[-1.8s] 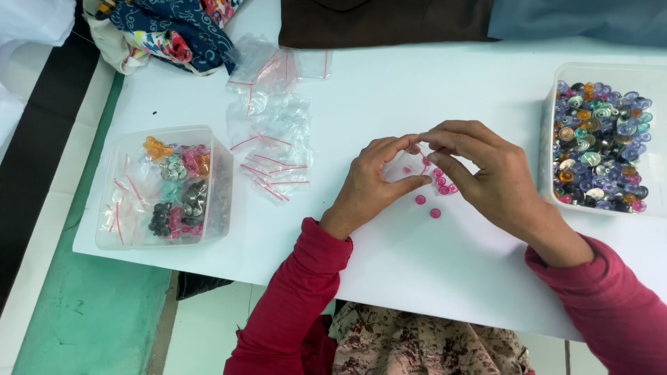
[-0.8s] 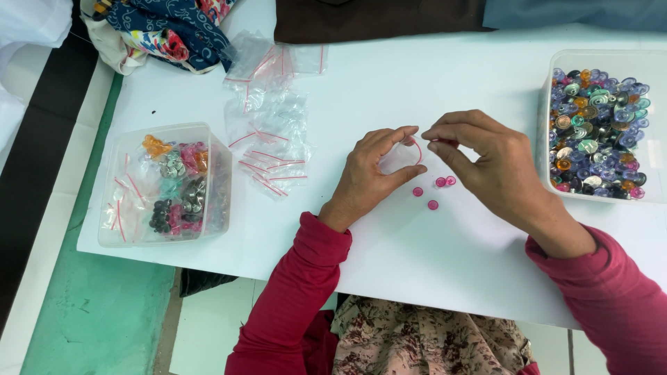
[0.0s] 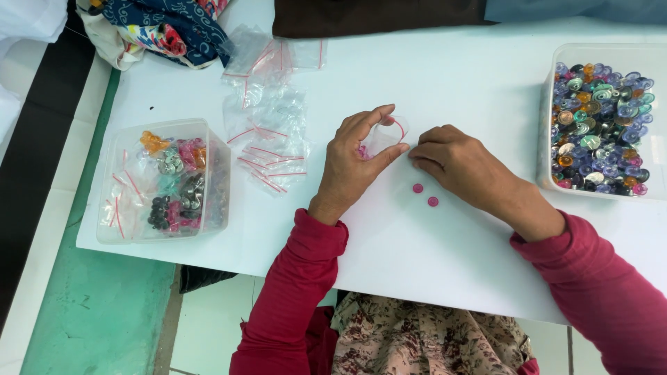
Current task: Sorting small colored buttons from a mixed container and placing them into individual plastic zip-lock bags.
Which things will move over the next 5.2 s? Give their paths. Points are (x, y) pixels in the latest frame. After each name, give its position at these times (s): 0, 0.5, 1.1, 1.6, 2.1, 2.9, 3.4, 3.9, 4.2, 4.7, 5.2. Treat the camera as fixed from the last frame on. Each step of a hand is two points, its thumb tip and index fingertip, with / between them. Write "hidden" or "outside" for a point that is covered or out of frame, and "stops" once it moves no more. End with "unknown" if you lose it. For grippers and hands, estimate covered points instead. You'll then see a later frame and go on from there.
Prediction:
small clear zip-lock bag with red seal: (382, 136) (398, 150) (384, 139) (385, 139) (374, 133) (403, 151) (399, 155) (417, 138) (424, 130) (415, 128) (417, 128)
pink button: (426, 152) (420, 137) hidden hidden hidden hidden hidden hidden hidden hidden hidden
left hand: (405, 149)/(390, 106) (422, 163)/(414, 119) (408, 149)/(396, 113) (411, 150)/(396, 108) (402, 142)/(376, 99) (420, 161)/(420, 122) (394, 140)/(422, 116) (425, 172)/(424, 131) (426, 169)/(421, 130) (423, 157)/(412, 123) (422, 160)/(414, 144)
right hand: (416, 161)/(412, 155) (423, 141)/(418, 130) (446, 175)/(438, 175) (440, 143)/(431, 131) (427, 199)/(419, 190) (445, 124)/(437, 115) (412, 159)/(413, 126) (440, 138)/(444, 137) (448, 136)/(450, 135) (427, 148)/(429, 131) (428, 146)/(428, 135)

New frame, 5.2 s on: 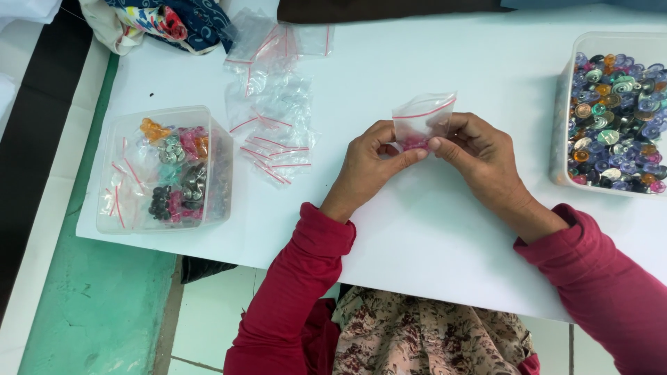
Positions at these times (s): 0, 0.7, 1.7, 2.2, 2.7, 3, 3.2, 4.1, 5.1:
small clear zip-lock bag with red seal: (422, 122) (415, 116) (434, 114) (424, 114) (412, 118) (410, 113) (408, 121) (435, 118) (425, 125)
left hand: (427, 155)/(418, 138) (415, 138)/(415, 138) (423, 145)/(423, 141) (411, 139)/(410, 135) (417, 141)/(417, 139) (411, 137)/(413, 132) (409, 134)/(411, 125) (427, 151)/(424, 135) (426, 156)/(419, 150)
right hand: (433, 141)/(434, 130) (421, 142)/(424, 136) (427, 143)/(429, 140) (435, 133)/(431, 129) (418, 155)/(421, 146) (419, 152)/(422, 142) (423, 144)/(422, 134) (432, 135)/(432, 134) (436, 136)/(435, 131)

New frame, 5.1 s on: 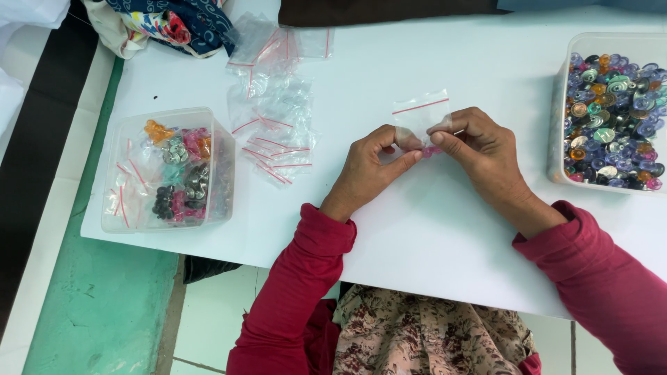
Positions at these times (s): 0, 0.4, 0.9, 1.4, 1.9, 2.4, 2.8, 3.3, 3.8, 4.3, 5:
small clear zip-lock bag with red seal: (422, 124) (428, 131) (431, 144) (419, 140) (421, 143) (416, 143) (417, 154) (420, 153) (422, 152) (417, 153) (401, 145)
left hand: (423, 154)/(417, 149) (421, 149)/(418, 147) (420, 146)/(417, 145) (409, 140)/(405, 141) (411, 146)/(409, 144) (409, 143)/(404, 129) (409, 147)/(406, 142) (409, 146)/(408, 142) (411, 147)/(409, 144) (406, 143)/(403, 141) (366, 136)/(364, 138)
right hand: (433, 134)/(433, 130) (430, 141)/(431, 133) (430, 143)/(432, 136) (413, 154)/(421, 153) (399, 165)/(401, 158) (417, 151)/(419, 147) (415, 158)/(413, 138) (436, 138)/(433, 132) (439, 139)/(436, 132) (409, 171)/(409, 165) (419, 154)/(412, 158)

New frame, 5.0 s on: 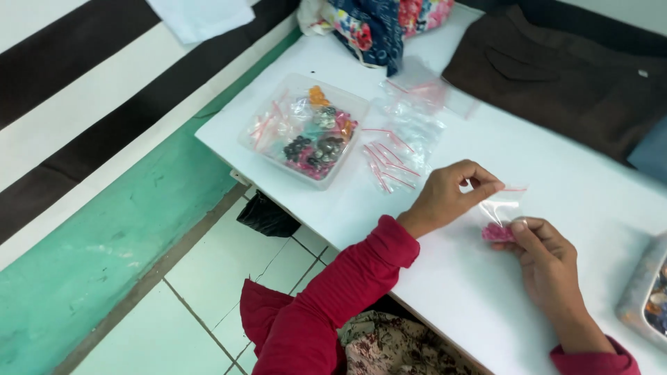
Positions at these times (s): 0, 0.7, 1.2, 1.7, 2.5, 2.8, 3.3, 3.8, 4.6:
small clear zip-lock bag with red seal: (501, 214) (315, 138) (328, 140) (314, 146) stops
left hand: (499, 188)/(493, 189) (287, 126)/(281, 124) (348, 138)/(346, 122) (656, 270)/outside outside outside outside outside (591, 236)/(632, 242)
right hand: (519, 227)/(510, 228) (331, 149)/(333, 118) (400, 188)/(394, 167) outside outside outside outside outside (652, 267)/(647, 268)

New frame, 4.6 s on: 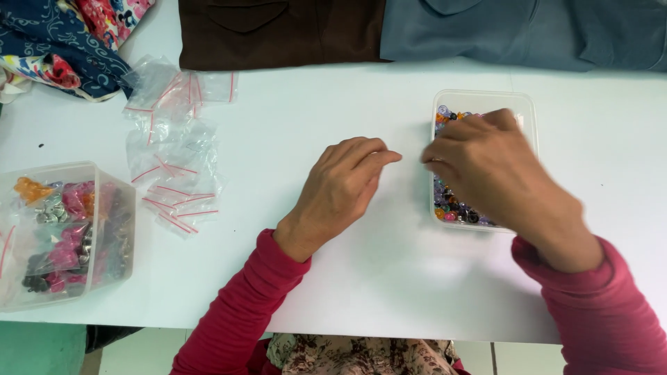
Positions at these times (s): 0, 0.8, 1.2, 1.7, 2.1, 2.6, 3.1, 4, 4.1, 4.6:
dark metal button: hidden hidden (392, 173) (347, 179) stops
left hand: (369, 167)/(394, 158) (432, 155)/(444, 165) (367, 169)/(370, 175) (333, 152)/(342, 143) (425, 179)/(435, 172) (432, 174)/(447, 187) (440, 160)/(450, 174) (470, 164)/(475, 160) (464, 163)/(466, 160) (445, 159)/(445, 157)
right hand: (431, 161)/(431, 162) (496, 142)/(490, 159) (392, 170)/(404, 166) (367, 172)/(366, 167) (512, 172)/(527, 196) (522, 160)/(506, 174) (520, 157)/(491, 174) (502, 164)/(476, 146) (490, 166)/(465, 148) (477, 164)/(453, 150)

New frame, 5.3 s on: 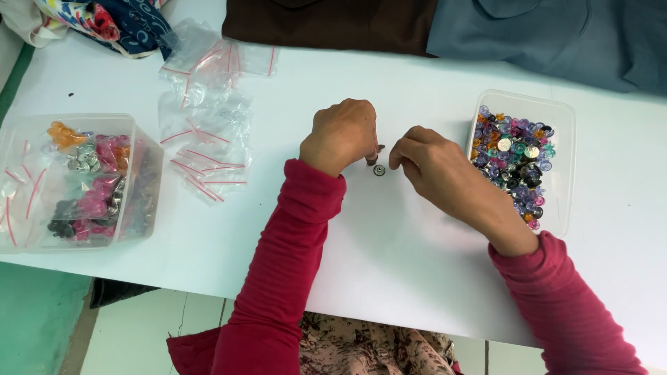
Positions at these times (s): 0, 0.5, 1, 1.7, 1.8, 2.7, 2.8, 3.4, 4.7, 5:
dark metal button: hidden hidden hidden hidden (489, 152) hidden hidden (395, 165) stops
left hand: (367, 147)/(367, 148) (390, 137)/(389, 145) (507, 160)/(515, 173) (501, 146)/(498, 144) (477, 145)/(471, 148) (400, 139)/(398, 142) (453, 151)/(455, 151) (484, 179)/(490, 191) (500, 170)/(494, 169) (487, 169)/(477, 171)
right hand: (405, 161)/(396, 164) (426, 153)/(418, 152) (541, 176)/(532, 168) (521, 162)/(523, 157) (504, 165)/(503, 155) (436, 160)/(437, 150) (498, 159)/(488, 156) (534, 178)/(522, 186) (531, 159)/(528, 157) (506, 165)/(502, 159)

